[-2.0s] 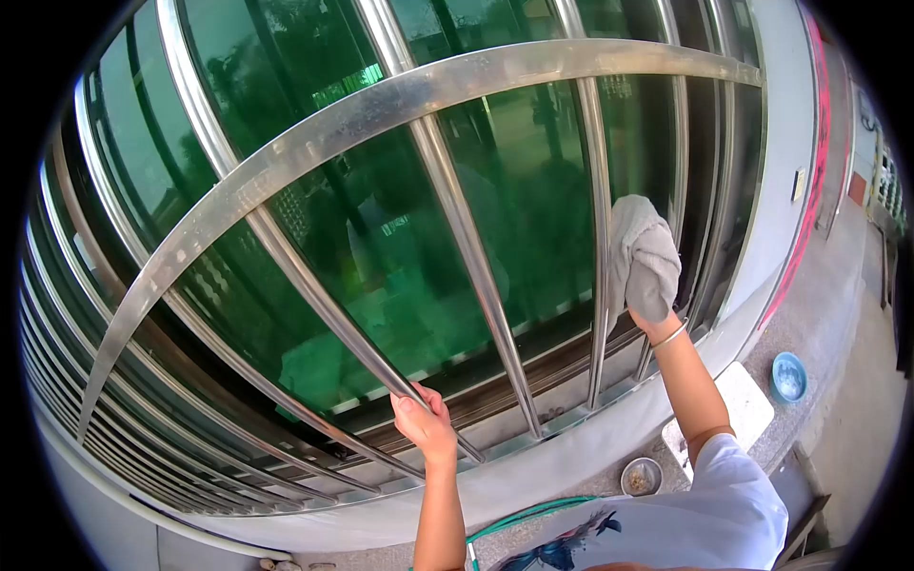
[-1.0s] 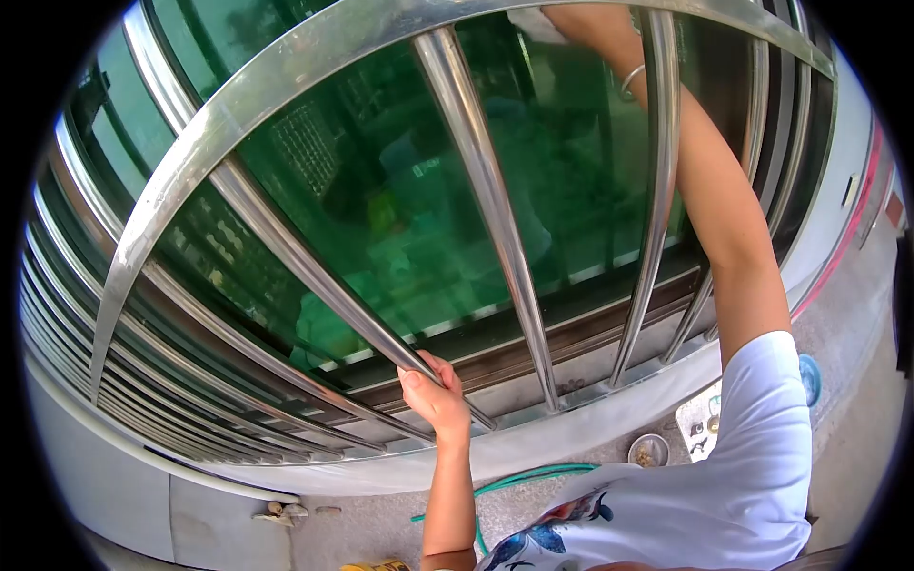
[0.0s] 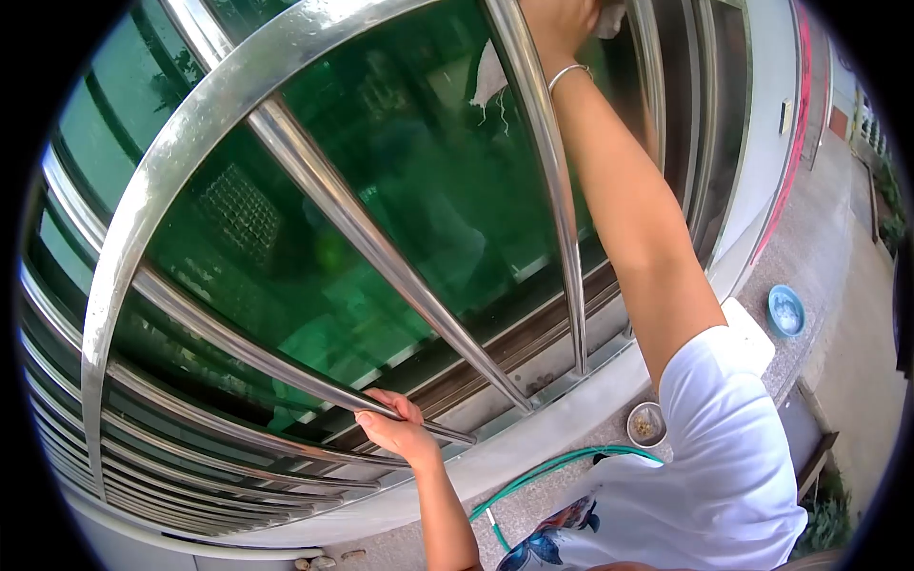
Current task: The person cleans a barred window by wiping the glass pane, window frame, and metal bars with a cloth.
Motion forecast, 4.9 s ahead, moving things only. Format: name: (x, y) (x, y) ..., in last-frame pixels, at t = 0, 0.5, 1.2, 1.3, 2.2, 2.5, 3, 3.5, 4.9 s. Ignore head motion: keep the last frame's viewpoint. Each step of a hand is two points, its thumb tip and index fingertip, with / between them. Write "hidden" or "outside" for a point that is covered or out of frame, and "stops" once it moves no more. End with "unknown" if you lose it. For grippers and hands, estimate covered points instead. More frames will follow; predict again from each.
grey cleaning cloth: (550, 21) (583, 28) (616, 202) (611, 220) (739, 205) (683, 100) (669, 226) (676, 135) (646, 261)
right hand: outside (554, 13)/outside (619, 188)/(625, 191) (621, 206)/(623, 207) (756, 191)/(738, 172) (681, 68)/(674, 48) (671, 232)/(665, 218) (690, 102)/(680, 72) (661, 254)/(652, 248)

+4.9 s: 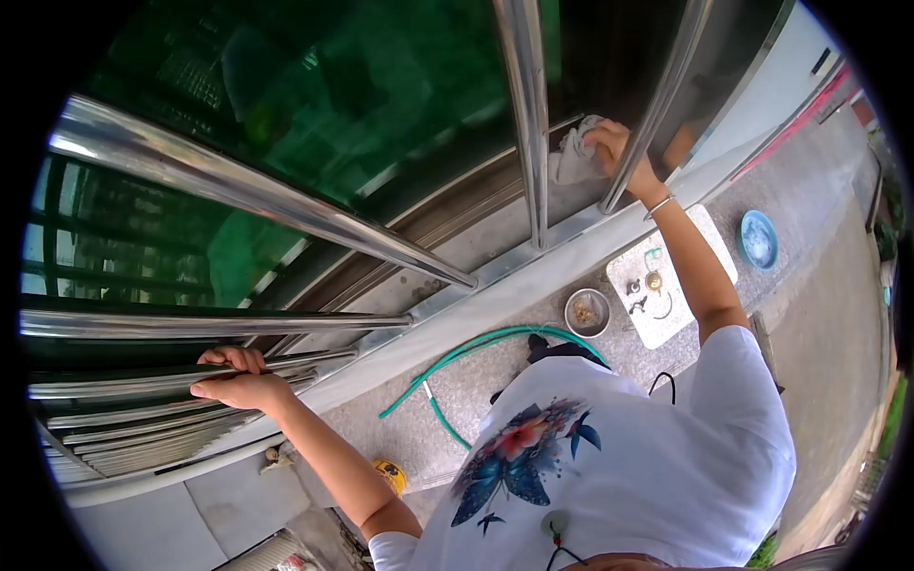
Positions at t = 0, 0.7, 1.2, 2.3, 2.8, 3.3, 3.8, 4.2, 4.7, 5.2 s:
grey cleaning cloth: (577, 151) (577, 148) (614, 190) (530, 199) (535, 132) (483, 158) (435, 1) (472, 140) (566, 211) (106, 241)
right hand: (602, 146)/(589, 136) (578, 154)/(578, 137) (642, 153)/(631, 152) (530, 158)/(536, 126) (577, 131)/(574, 120) (442, 197)/(411, 202) outside (491, 149)/(466, 134) (570, 208)/(612, 162) (114, 254)/(65, 190)

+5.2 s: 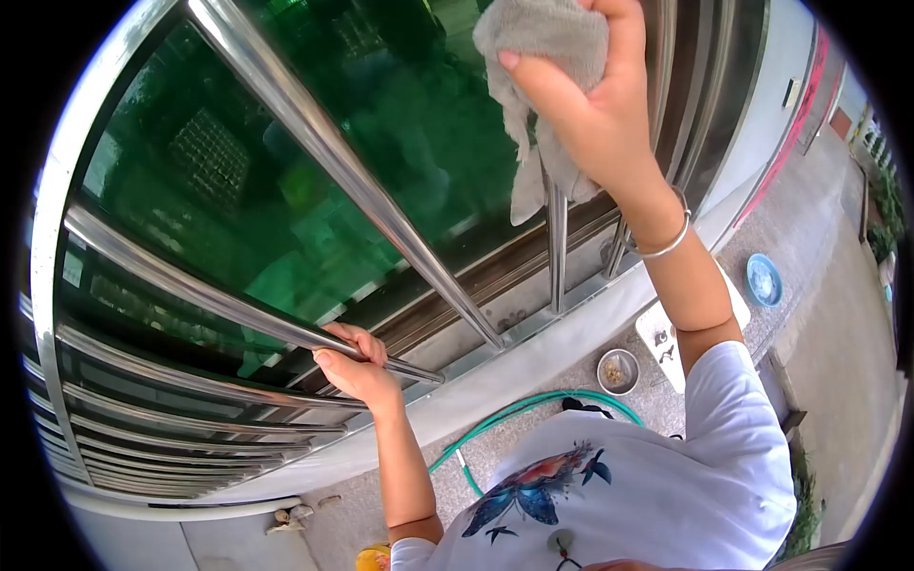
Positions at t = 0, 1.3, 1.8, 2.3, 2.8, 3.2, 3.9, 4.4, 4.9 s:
grey cleaning cloth: (543, 79) (466, 228) (344, 153) (490, 222) (581, 330) (472, 240) (320, 282) (218, 117) (140, 129)
left hand: (308, 353)/(346, 333) (309, 355)/(347, 336) (316, 354)/(347, 337) (329, 351)/(343, 337) (243, 401)/(236, 388) (247, 404)/(274, 381) stops
right hand: (515, 92)/(538, 27) (490, 221)/(462, 230) (352, 154)/(309, 160) (498, 227)/(470, 219) (588, 289)/(587, 264) (467, 173)/(450, 154) (320, 290)/(305, 298) unknown

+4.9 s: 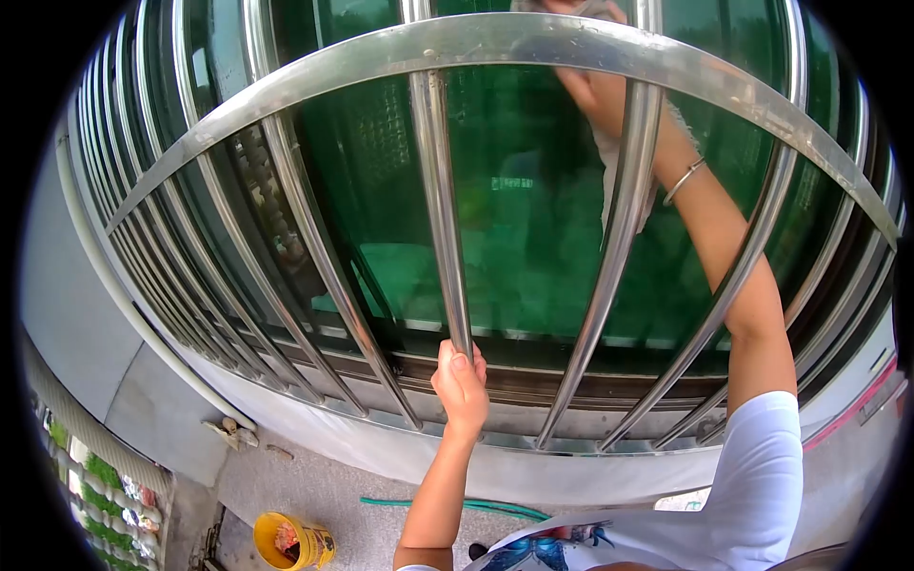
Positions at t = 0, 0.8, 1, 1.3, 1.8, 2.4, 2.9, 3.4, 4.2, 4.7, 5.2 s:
grey cleaning cloth: (607, 86) (525, 302) (531, 352) (575, 319) (661, 463) (618, 493) (700, 410) (571, 243) (671, 476) (672, 500) (431, 457)
left hand: (456, 350)/(474, 355) (455, 350)/(474, 349) (456, 348)/(473, 350) (453, 343)/(473, 349) (454, 343)/(475, 349) (607, 501)/(603, 469) (530, 397)/(499, 372) (483, 355)/(469, 353) (481, 359)/(469, 360) (536, 457)/(523, 432) (440, 458)/(430, 430)
right hand: (577, 70)/(566, 29) (514, 328)/(499, 320) (533, 363)/(533, 361) (581, 326)/(567, 322) (676, 432)/(678, 423) (638, 506)/(649, 461) (707, 421)/(715, 395) (596, 252)/(578, 235) (690, 478)/(688, 450) (681, 509)/(687, 490) (611, 419)/(618, 391)

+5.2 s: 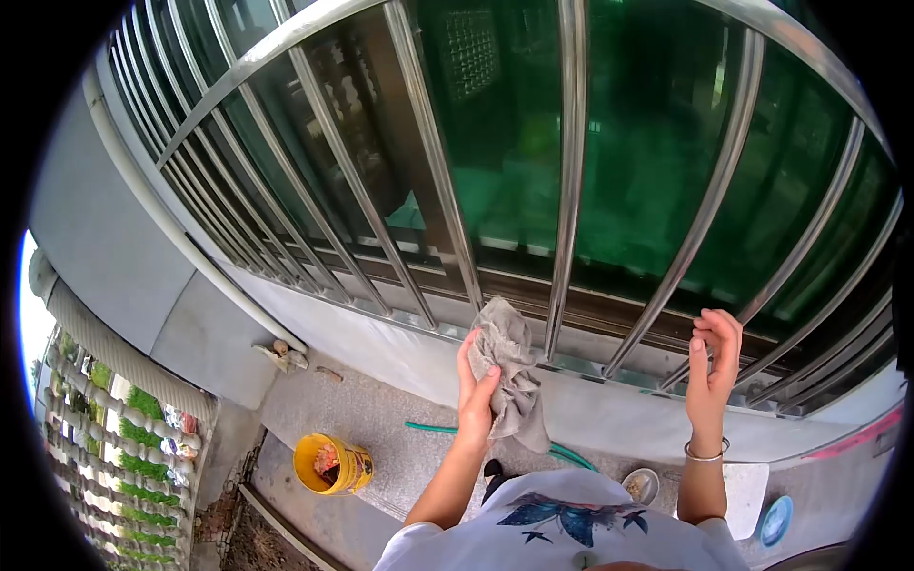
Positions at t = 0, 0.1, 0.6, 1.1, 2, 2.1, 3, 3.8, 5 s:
grey cleaning cloth: (508, 368) (484, 308) (588, 98) outside (491, 253) (498, 281) (502, 284) (542, 239) (621, 392)
left hand: (519, 369)/(509, 341) (487, 326)/(463, 289) (630, 120)/(643, 80) outside (501, 246)/(471, 247) (506, 271)/(488, 270) (511, 279)/(488, 269) (558, 248)/(565, 230) (483, 277)/(462, 258)
right hand: (688, 346)/(698, 318) (691, 299)/(706, 272) (660, 258)/(666, 270) (650, 267)/(660, 278) (650, 259)/(661, 267) (649, 258)/(660, 267) (645, 267)/(657, 271) (645, 265)/(658, 271) (626, 398)/(638, 365)

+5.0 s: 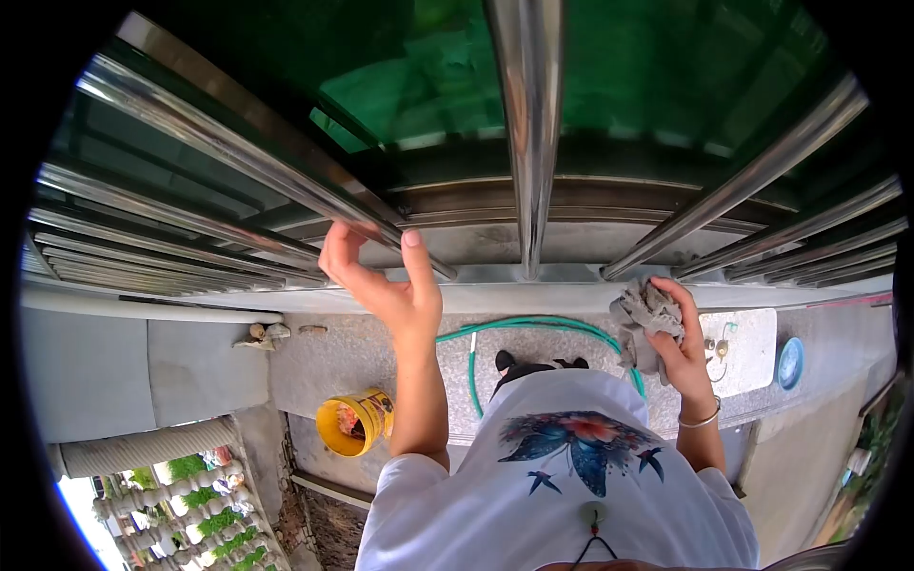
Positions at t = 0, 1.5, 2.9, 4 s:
grey cleaning cloth: (644, 323) (294, 62) (685, 308) (619, 114)
left hand: (401, 232)/(356, 220) (429, 220)/(395, 212) (418, 218)/(393, 215) (403, 217)/(389, 224)
right hand: (652, 329)/(660, 281) (312, 39)/(281, 24) (692, 307)/(707, 275) (614, 123)/(592, 112)

